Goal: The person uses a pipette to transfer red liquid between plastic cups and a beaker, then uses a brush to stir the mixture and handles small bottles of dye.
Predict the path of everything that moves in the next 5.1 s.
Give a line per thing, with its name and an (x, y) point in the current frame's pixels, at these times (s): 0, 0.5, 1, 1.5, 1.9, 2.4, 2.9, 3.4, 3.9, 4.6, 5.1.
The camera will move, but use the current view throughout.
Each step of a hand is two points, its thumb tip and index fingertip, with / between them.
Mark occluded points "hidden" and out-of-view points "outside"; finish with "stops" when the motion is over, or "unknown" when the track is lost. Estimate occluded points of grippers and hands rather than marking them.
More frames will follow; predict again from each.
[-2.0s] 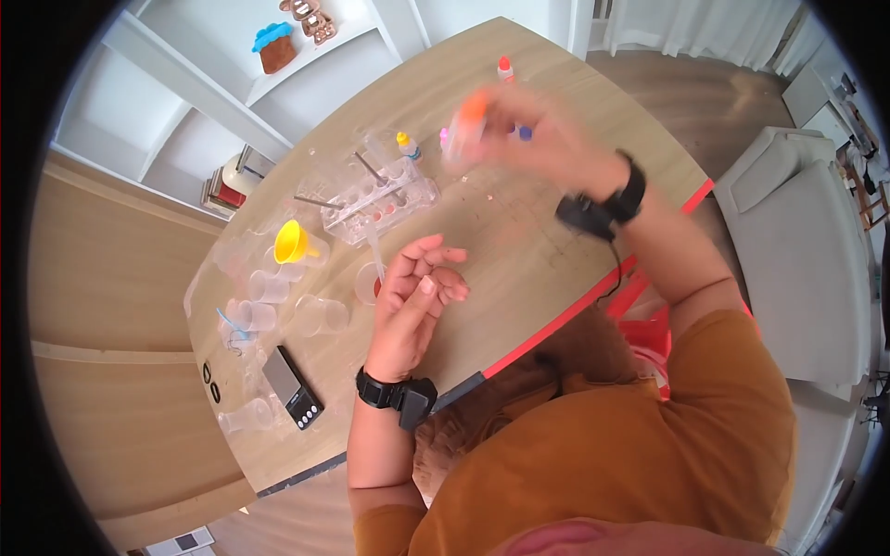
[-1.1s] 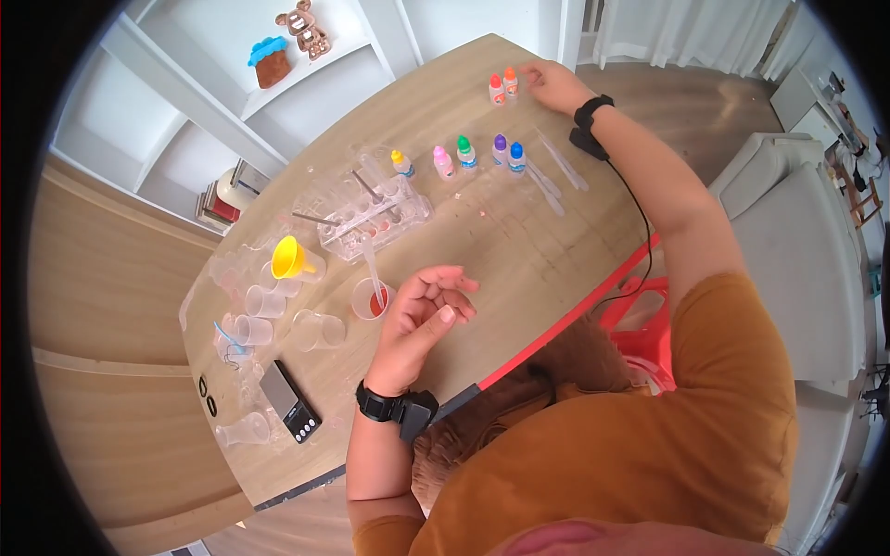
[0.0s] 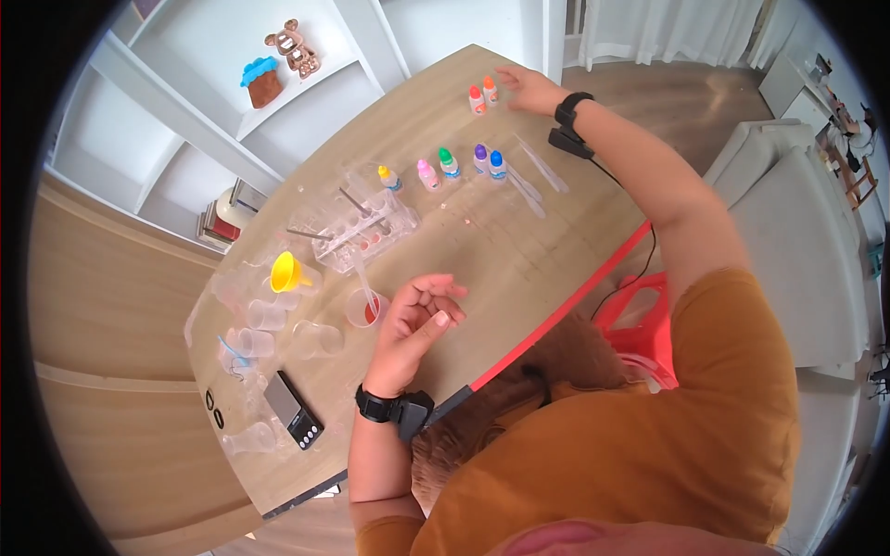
dye bottle with blue cap: (498, 167) (498, 167) (498, 167) (427, 248) (409, 264) (414, 265) (519, 87) (504, 89) stops
dye bottle with purple cap: (481, 160) (481, 160) (481, 160) (481, 160) (481, 160) (481, 160) (481, 160) (481, 160) (481, 160) (422, 258) (430, 263)
left hand: (447, 316)/(450, 278) (446, 316)/(450, 278) (449, 316)/(450, 278) (423, 293)/(438, 266) (418, 291)/(414, 269) (421, 292)/(420, 270) (422, 292)/(420, 268) (431, 298)/(431, 272) (441, 303)/(439, 277) (419, 295)/(427, 275) (426, 296)/(424, 273)
right hand: (508, 105)/(495, 68) (491, 108)/(484, 71) (495, 172)/(492, 137) (436, 247)/(411, 224) (424, 265)/(396, 246) (425, 266)/(398, 251) (515, 90)/(513, 76) (504, 94)/(502, 81) (483, 173)/(477, 137) (433, 274)/(390, 244) (439, 261)/(408, 247)

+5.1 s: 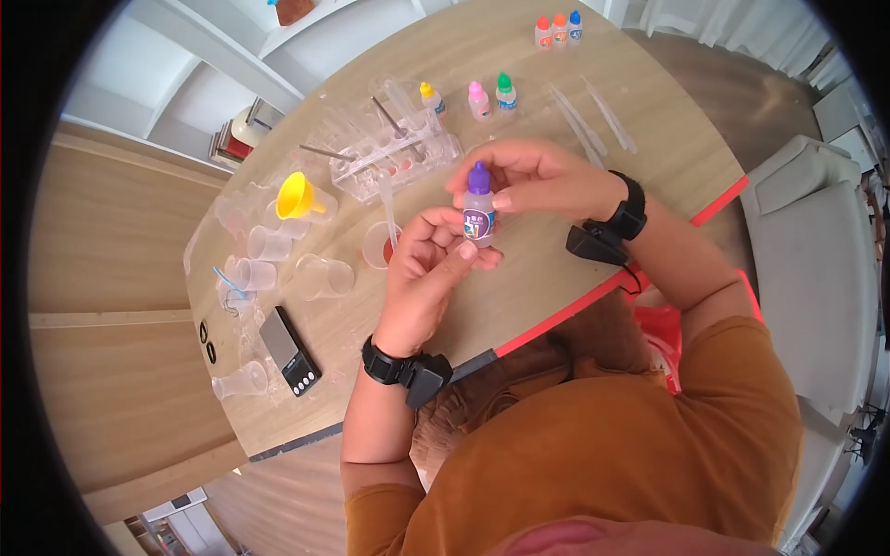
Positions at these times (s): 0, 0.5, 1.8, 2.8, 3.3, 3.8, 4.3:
dye bottle with purple cap: (478, 204) (486, 180) (589, 26) stops
dye bottle with green cap: (506, 92) (506, 92) (506, 92) (468, 184) (460, 192) (468, 204) (505, 98)
left hand: (467, 245)/(467, 215) (473, 245)/(467, 213) (495, 262)/(490, 227) (453, 230)/(475, 207) (448, 226)/(478, 217) (466, 241)/(468, 218) (468, 235)/(475, 211)
right hand: (491, 204)/(453, 180) (494, 202)/(465, 171) (588, 36)/(581, 13) (469, 200)/(461, 184) (465, 191)/(441, 184) (475, 204)/(448, 187) (508, 113)/(495, 83)

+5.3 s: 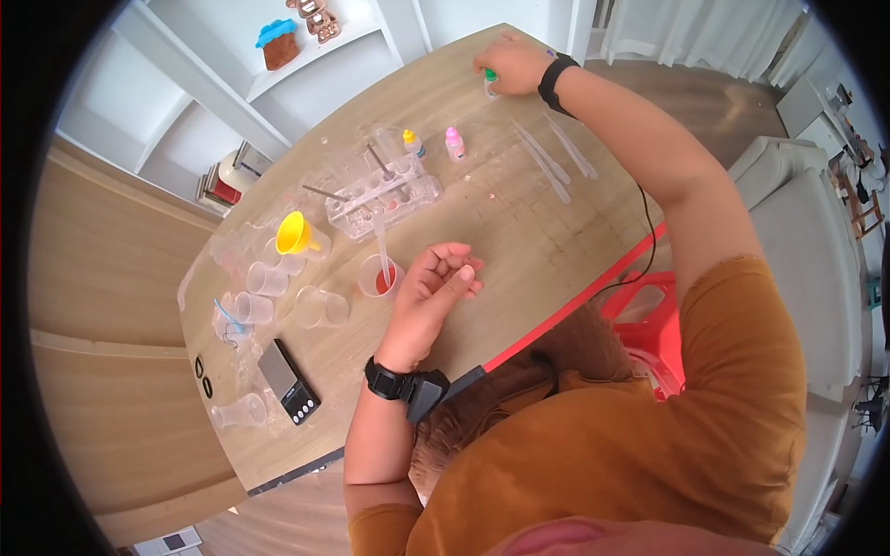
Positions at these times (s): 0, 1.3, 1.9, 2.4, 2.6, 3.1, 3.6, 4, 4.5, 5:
dye bottle with pink cap: (455, 145) (464, 237) (474, 91) (482, 87) stops
dye bottle with yellow cap: (413, 143) (413, 143) (413, 143) (413, 143) (413, 143) (413, 143) (413, 143) (413, 143) (424, 124) (486, 142)
right hand: (497, 83)/(483, 75) (463, 237)/(458, 225) (473, 91)/(471, 83) (479, 87)/(478, 79) (482, 82)/(475, 59) (500, 83)/(487, 72) (473, 87)/(459, 68) (411, 152)/(387, 133) (421, 138)/(407, 123) (479, 147)/(473, 121)

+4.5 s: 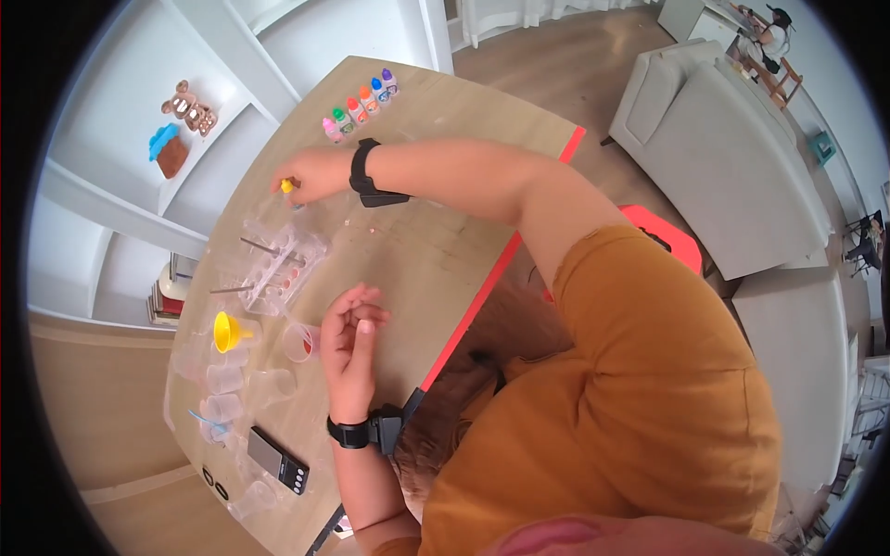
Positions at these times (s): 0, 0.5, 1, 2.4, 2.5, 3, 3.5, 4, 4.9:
dye bottle with yellow cap: (291, 192) (341, 188) (376, 238) (376, 238) (376, 238) (376, 238) (369, 234) (341, 271) (348, 268)
left hand: (370, 320)/(363, 288) (294, 428)/(284, 390) (269, 546)/(210, 493) unknown
right hand: (293, 205)/(279, 196) (336, 196)/(325, 173) (383, 208)/(365, 171) (779, 138)/(739, 41) (784, 138)/(744, 43) (506, 183)/(471, 145) (369, 248)/(361, 231) (341, 274)/(332, 275) (340, 255)/(335, 257)

